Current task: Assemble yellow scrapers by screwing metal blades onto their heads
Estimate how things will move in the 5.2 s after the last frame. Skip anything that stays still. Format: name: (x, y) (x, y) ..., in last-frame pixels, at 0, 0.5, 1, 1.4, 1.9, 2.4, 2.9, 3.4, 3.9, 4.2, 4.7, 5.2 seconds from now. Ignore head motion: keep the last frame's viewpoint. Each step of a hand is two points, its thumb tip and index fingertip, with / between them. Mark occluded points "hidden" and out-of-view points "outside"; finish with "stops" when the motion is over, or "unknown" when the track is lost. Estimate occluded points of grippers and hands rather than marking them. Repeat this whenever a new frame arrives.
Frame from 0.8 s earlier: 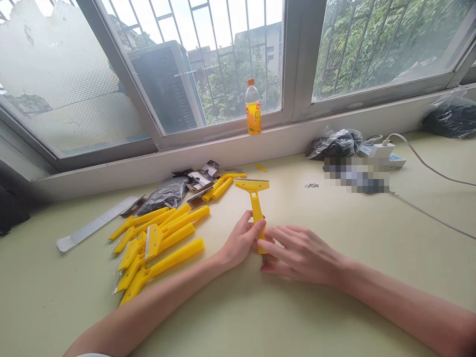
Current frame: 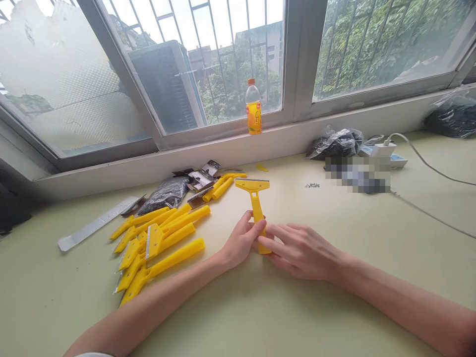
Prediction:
right hand: (274, 249)/(262, 244) (274, 253)/(261, 246) (270, 254)/(263, 245) (268, 258)/(262, 245) (269, 255)/(262, 246) (270, 251)/(262, 245) (268, 251)/(262, 244) (269, 250)/(262, 245) (268, 251)/(263, 244) (268, 252)/(263, 245) (273, 252)/(263, 247) (269, 253)/(261, 247)

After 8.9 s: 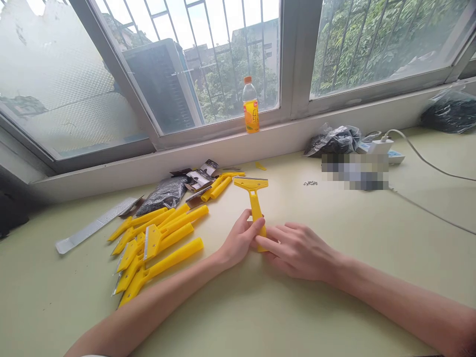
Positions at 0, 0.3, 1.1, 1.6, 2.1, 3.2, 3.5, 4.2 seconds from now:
right hand: (273, 249)/(265, 248) (274, 248)/(264, 247) (275, 246)/(267, 246) (269, 243)/(267, 237) stops

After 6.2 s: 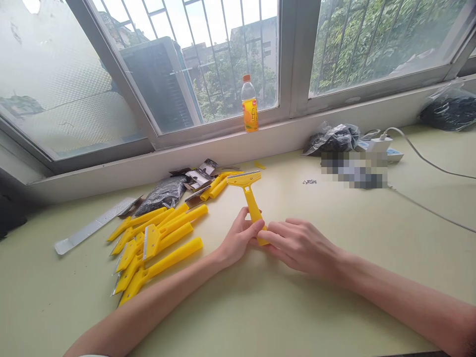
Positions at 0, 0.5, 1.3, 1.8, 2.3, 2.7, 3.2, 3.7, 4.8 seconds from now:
left hand: (266, 220)/(262, 216) (266, 220)/(263, 216) (267, 221)/(263, 217) (267, 221)/(264, 217) (267, 221)/(263, 217) (267, 221)/(263, 217) (263, 218)/(259, 215) (263, 217)/(259, 214) (258, 213)/(254, 211)
right hand: (270, 242)/(266, 243) (272, 243)/(266, 244) (271, 242)/(267, 244) (271, 244)/(267, 245) (270, 243)/(266, 244) (271, 244)/(266, 245) (272, 242)/(265, 243) (270, 243)/(265, 240) (269, 252)/(266, 249)

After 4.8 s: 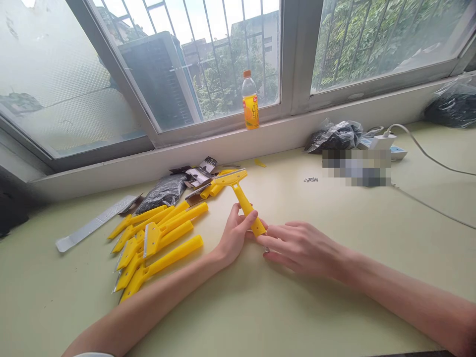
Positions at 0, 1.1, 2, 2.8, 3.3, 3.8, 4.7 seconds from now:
thin metal rod tool: (266, 251) (266, 252) (261, 233) (268, 225) (271, 220) (271, 225) (266, 222)
right hand: (270, 250)/(266, 248) (270, 260)/(264, 248) (274, 243)/(275, 250) (277, 227)/(282, 235) (280, 213)/(303, 224) (278, 218)/(300, 229) (277, 222)/(283, 231)

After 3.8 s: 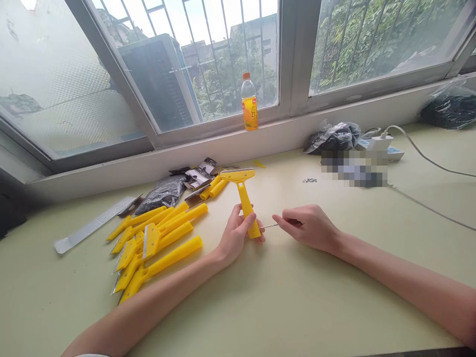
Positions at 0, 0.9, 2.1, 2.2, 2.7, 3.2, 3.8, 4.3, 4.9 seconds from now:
yellow scraper with metal blade: (245, 200) (246, 200) (247, 200) (247, 200) (244, 200) (243, 199) (242, 200) (249, 202) (260, 190)
thin metal rod tool: (271, 226) (266, 223) (265, 227) (265, 228) (267, 227) (267, 228) (268, 223) (273, 230) (277, 194)
right hand: (278, 219)/(299, 230) (276, 222)/(282, 232) (277, 228)/(289, 236) (277, 229)/(291, 237) (278, 227)/(277, 232) (279, 228)/(289, 236) (281, 226)/(274, 228) (274, 216)/(293, 232) (287, 201)/(294, 209)

